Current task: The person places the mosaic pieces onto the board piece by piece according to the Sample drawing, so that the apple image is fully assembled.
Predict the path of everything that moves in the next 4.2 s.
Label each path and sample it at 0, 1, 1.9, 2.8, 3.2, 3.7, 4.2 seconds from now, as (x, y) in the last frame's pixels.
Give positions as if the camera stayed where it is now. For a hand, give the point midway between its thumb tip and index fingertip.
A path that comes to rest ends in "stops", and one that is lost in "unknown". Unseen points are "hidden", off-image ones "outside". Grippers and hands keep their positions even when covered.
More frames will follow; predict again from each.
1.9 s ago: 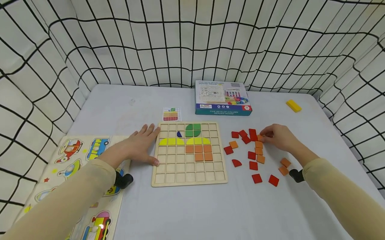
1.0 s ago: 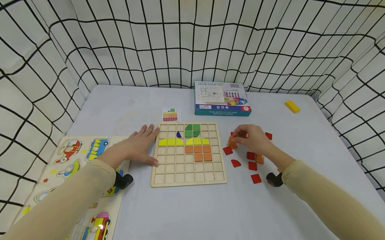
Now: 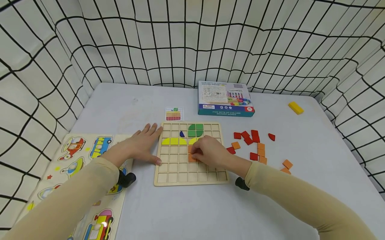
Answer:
orange square tile: (236, 145) hidden (236, 145) (206, 143) (185, 148) stops
right hand: (184, 156) (206, 144) (227, 145) (200, 141) (178, 146) stops

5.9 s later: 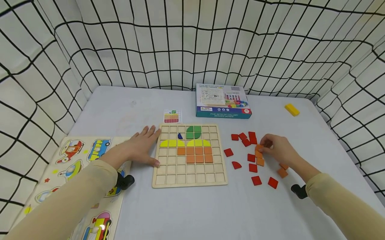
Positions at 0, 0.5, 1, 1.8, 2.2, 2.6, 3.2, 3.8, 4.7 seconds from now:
orange square tile: (260, 148) (228, 144) (183, 158) stops
orange square tile: (259, 154) (259, 154) (259, 154) (259, 154) (259, 154) (259, 154) (259, 154) (260, 154) (187, 148)
right hand: (251, 148) (222, 144) (177, 156) (174, 160) (178, 159) (209, 144) (247, 152) (251, 154) (180, 147)

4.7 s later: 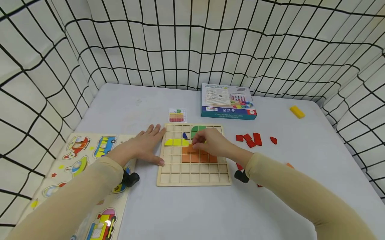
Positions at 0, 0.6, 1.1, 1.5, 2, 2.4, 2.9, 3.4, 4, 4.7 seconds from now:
orange square tile: (192, 148) (177, 150) stops
orange square tile: (265, 162) (265, 162) (265, 162) (265, 162) (265, 162) (265, 162) (266, 163) (267, 163) (228, 152) (177, 158)
right hand: (185, 146) (170, 148) (170, 148) (170, 149) (175, 145) (226, 141) (257, 160) (257, 163) (221, 151) (170, 156)

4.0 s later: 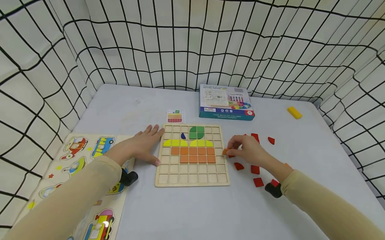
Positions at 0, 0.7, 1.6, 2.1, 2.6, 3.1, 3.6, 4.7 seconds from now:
orange square tile: (226, 152) (175, 158) stops
orange square tile: (288, 165) (288, 165) (288, 165) (288, 165) (288, 165) (286, 167) (285, 166) (185, 146)
right hand: (219, 152) (169, 156) (168, 162) (183, 154) (246, 150) (276, 166) (276, 165) (180, 145)

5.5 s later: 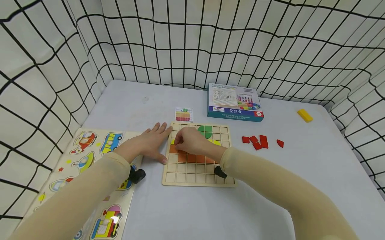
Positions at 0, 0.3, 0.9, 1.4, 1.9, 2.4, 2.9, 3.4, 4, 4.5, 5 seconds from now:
orange square tile: (294, 179) (294, 179) (294, 179) (294, 179) (294, 179) (295, 178) (268, 159) (210, 152) (173, 157) stops
right hand: (168, 148) (168, 148) (182, 142) (242, 144) (282, 172) (284, 178) (259, 159) (202, 151) (167, 155) (166, 156) (164, 161)

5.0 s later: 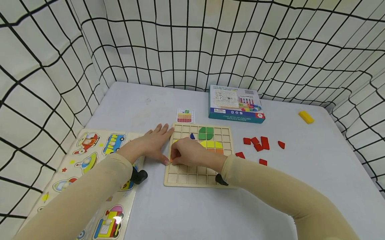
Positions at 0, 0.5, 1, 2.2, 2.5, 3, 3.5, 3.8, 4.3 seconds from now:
red square tile: (240, 155) (240, 155) (240, 155) (241, 156) (243, 156) (224, 155) (181, 167) (173, 168) (173, 168)
right hand: (166, 162) (183, 150) (233, 138) (233, 154) (235, 155) (218, 154) (176, 165) (168, 166) (168, 166)

